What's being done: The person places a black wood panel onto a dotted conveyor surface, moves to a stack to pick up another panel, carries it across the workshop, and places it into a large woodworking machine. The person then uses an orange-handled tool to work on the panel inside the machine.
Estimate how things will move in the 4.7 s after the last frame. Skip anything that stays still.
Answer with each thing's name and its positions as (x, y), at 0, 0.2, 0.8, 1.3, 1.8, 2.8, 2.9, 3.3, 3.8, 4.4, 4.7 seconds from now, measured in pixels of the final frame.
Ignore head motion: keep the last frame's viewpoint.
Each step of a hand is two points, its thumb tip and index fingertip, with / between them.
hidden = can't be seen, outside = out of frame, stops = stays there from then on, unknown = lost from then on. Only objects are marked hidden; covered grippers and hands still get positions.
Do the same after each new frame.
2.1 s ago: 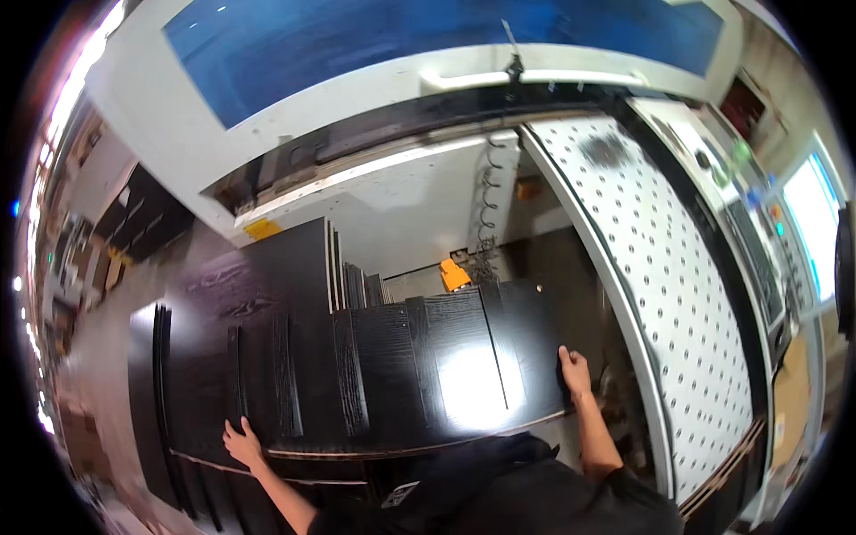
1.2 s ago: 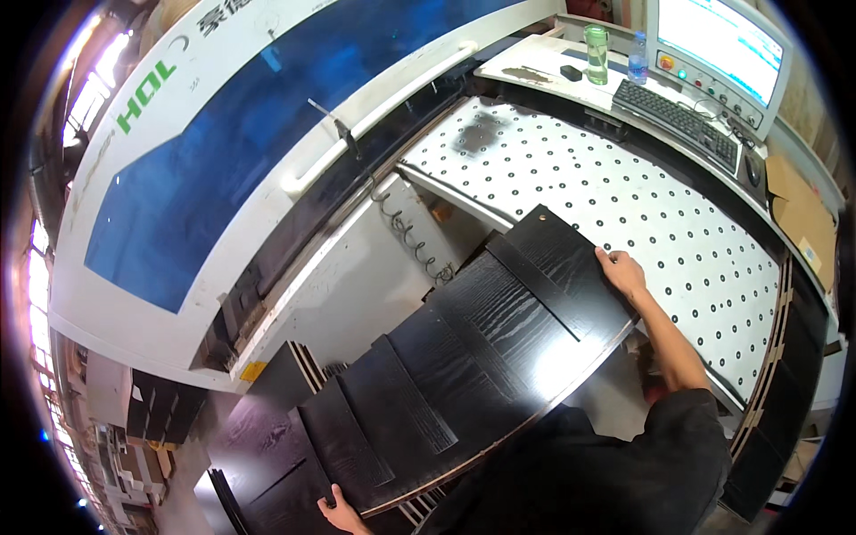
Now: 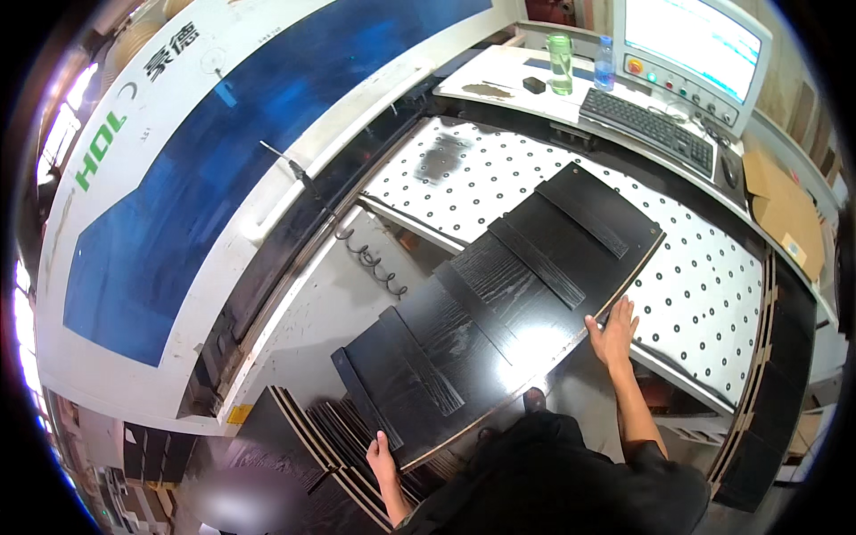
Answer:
black wood panel with battens: (488, 308) (482, 302) (448, 261) (456, 257) (458, 267) (553, 230) (556, 229) (550, 215) (537, 203) (507, 189) (495, 172)
left hand: (380, 431)/(388, 447) (389, 434)/(399, 442) (444, 400)/(457, 401) (450, 396)/(475, 397) (369, 384)/(350, 376) (562, 386)/(557, 363) (563, 367)/(559, 351) (502, 249)/(498, 229) (503, 189)/(492, 170) (474, 185)/(463, 168) (455, 171)/(443, 159)
right hand: (588, 318)/(620, 301) (580, 296)/(612, 278) (491, 296)/(507, 269) (498, 393)/(500, 393) (508, 392)/(511, 394) (597, 340)/(626, 315) (599, 335)/(628, 311) (610, 311)/(626, 295) (597, 278)/(620, 271) (561, 226)/(587, 215) (543, 192)/(565, 178)

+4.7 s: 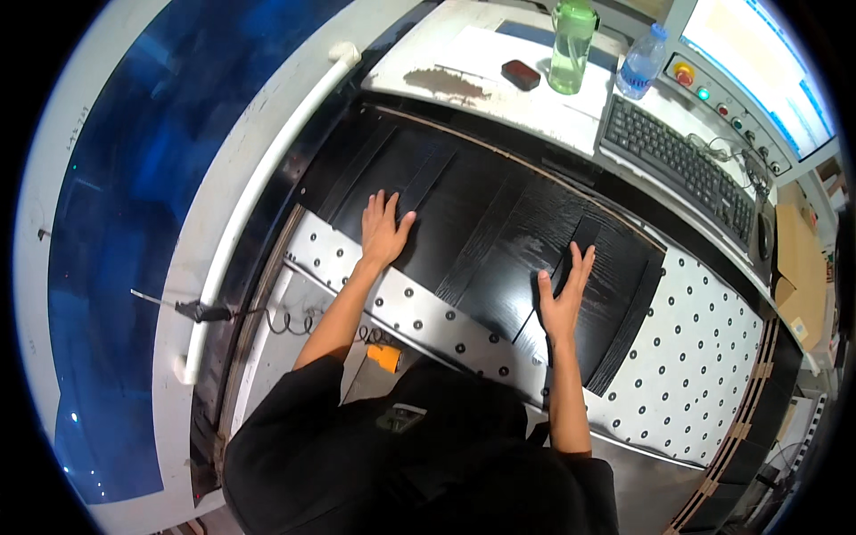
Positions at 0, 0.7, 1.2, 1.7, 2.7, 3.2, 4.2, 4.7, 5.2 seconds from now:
black wood panel with battens: (468, 227) (428, 197) (418, 194) (414, 185) (433, 190) (441, 193) stops
left hand: (409, 215)/(391, 193) (330, 177)/(315, 172) (311, 167)/(298, 161) (311, 164)/(296, 159) (322, 182)/(314, 183) (325, 179)/(317, 182) (313, 183)/(312, 182) stops
right hand: (540, 274)/(572, 248) (502, 227)/(510, 212) (464, 210)/(471, 200) (465, 206)/(471, 201) (554, 296)/(571, 275) (550, 288)/(572, 264) (529, 322)/(551, 291) stops

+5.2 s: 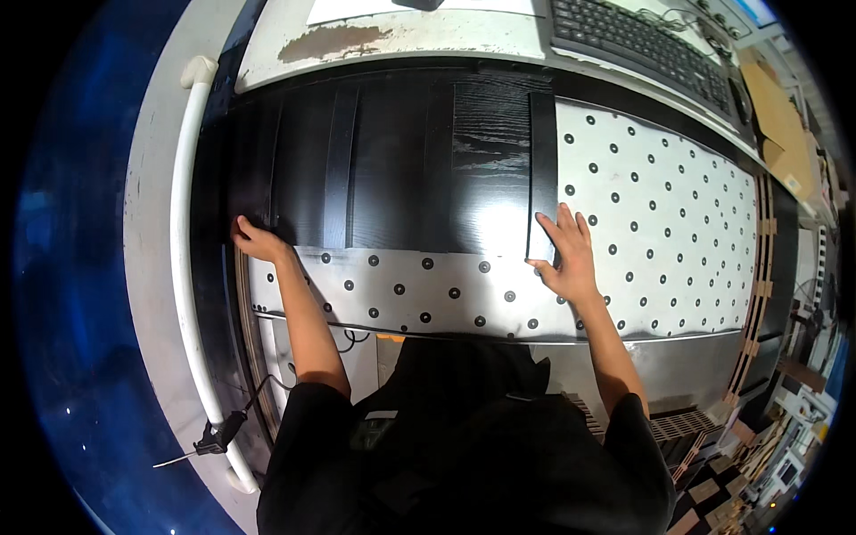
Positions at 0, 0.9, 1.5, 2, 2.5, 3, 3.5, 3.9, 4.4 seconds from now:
black wood panel with battens: (374, 167) (405, 136) (320, 212) hidden hidden hidden hidden hidden hidden
bundle of black wood panels: (776, 294) (776, 294) (776, 294) (776, 294) (776, 294) (761, 307) (759, 299) (755, 300) (750, 339)
left hand: (239, 216)/(239, 216) (254, 201)/(243, 205) (420, 243)/(393, 235) (653, 285)/(657, 259) (749, 269)/(742, 241) (755, 281)/(740, 250) (751, 274)/(742, 242) (751, 261)/(739, 230) (772, 244)/(773, 221)
right hand: (530, 258)/(542, 214) (526, 293)/(553, 270) (571, 367)/(581, 348) (624, 405)/(630, 395) (692, 397)/(691, 388) (734, 392)/(718, 373) (742, 377)/(723, 365) (741, 379)/(722, 370) (734, 424)/(727, 410)

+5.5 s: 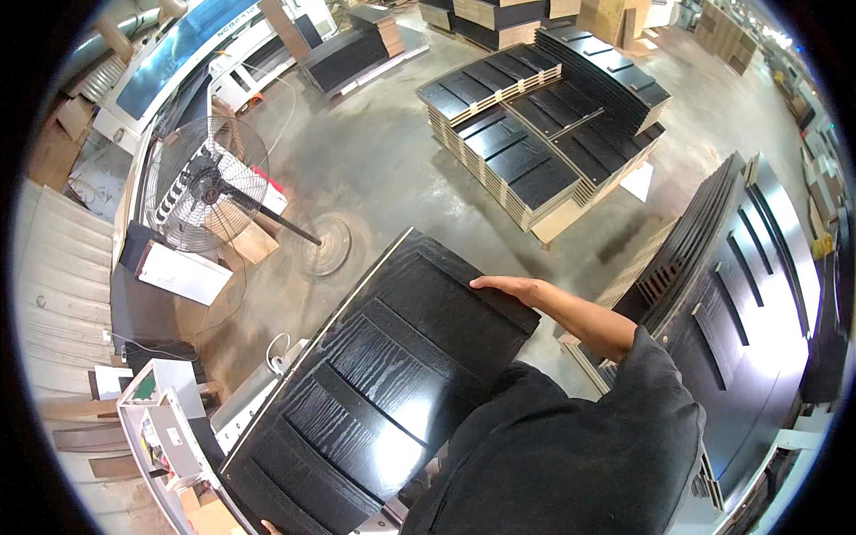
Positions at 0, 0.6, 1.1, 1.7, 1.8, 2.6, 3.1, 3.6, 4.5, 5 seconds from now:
bundle of black wood panels: (381, 388) (379, 391) (373, 396) (387, 383) (389, 378) (443, 255) (491, 169) (552, 133) (638, 105) (651, 96)
left hand: (268, 510)/(261, 518) (265, 509)/(260, 517) (250, 504)/(247, 512) (233, 474)/(232, 482) (231, 465)/(230, 473) (233, 329)/(235, 344) (296, 170)/(291, 192) (387, 65)/(371, 86) (506, 40)/(488, 56) (531, 47)/(515, 63)
right hand: (472, 285)/(471, 301) (456, 256)/(448, 281) (456, 268)/(449, 296) (473, 262)/(468, 290) (473, 258)/(469, 287) (542, 165)/(526, 194) (597, 145)/(583, 166) (642, 154)/(623, 169) (710, 132)/(695, 143) (706, 119)/(697, 133)

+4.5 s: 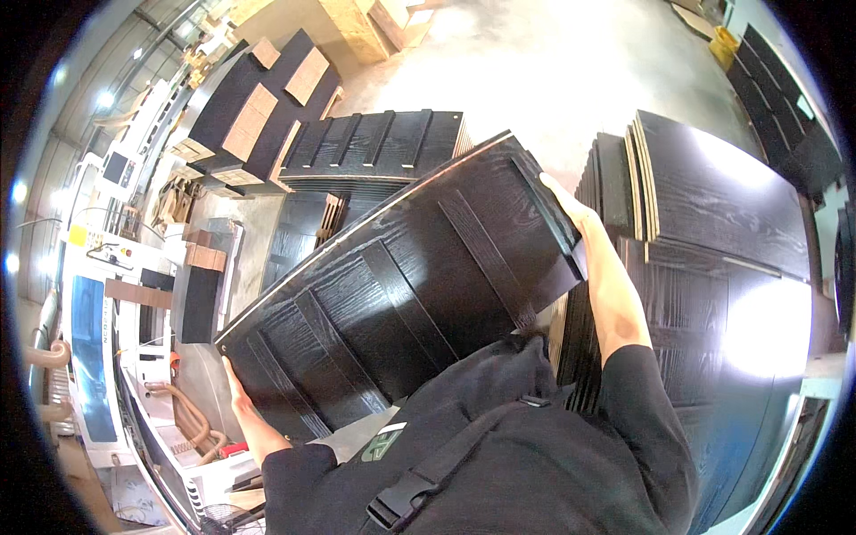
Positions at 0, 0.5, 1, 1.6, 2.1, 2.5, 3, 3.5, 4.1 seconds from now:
bundle of black wood panels: (401, 294) (419, 226) (426, 151) (447, 85) (423, 100) (408, 78) (395, 94) (365, 103) (352, 122)
left hand: (237, 350)/(248, 357) (261, 307)/(272, 320) (264, 205)/(270, 227) (288, 148)/(293, 175) unknown
right hand: (541, 177)/(529, 202) (525, 128)/(527, 152) (525, 77)/(523, 103) (517, 27)/(511, 47) (448, 25)/(451, 43) (387, 38)/(396, 56) (327, 82)/(342, 94) (282, 119)/(297, 128) (272, 140)/(283, 145)

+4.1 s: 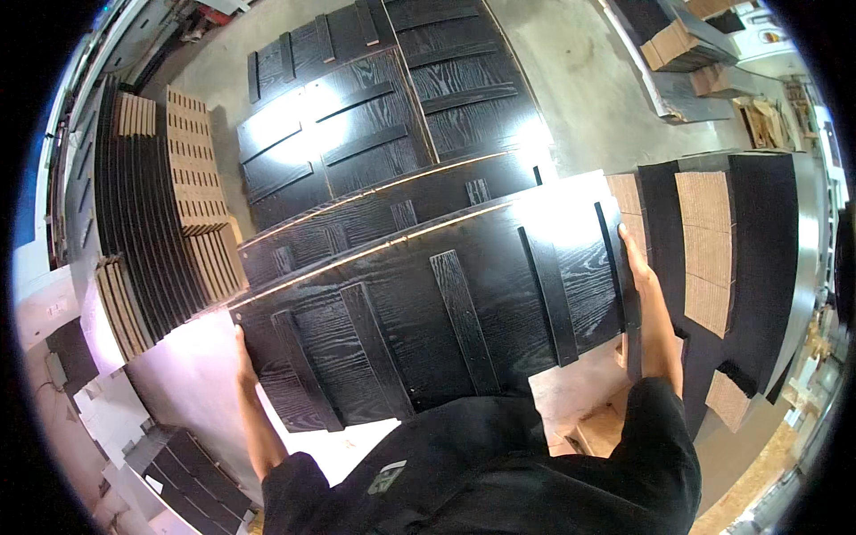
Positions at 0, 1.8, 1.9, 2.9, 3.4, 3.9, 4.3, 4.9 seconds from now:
bundle of black wood panels: (435, 310) (386, 269) (387, 269) (361, 272) (354, 280) (329, 305) (378, 265) (402, 262)
left hand: (238, 326)/(255, 320) (257, 302)/(279, 305) (258, 301)/(280, 305) (318, 340)/(326, 313) (309, 345)/(324, 321) (272, 356)/(283, 351) (276, 324)/(292, 323) (270, 329)/(287, 331)
right hand: (620, 228)/(612, 233) (607, 183)/(601, 196) (608, 183)/(604, 197) (250, 205)/(266, 212) (249, 205)/(268, 212) (254, 207)/(260, 195) (613, 153)/(625, 160) (614, 215)/(593, 225)

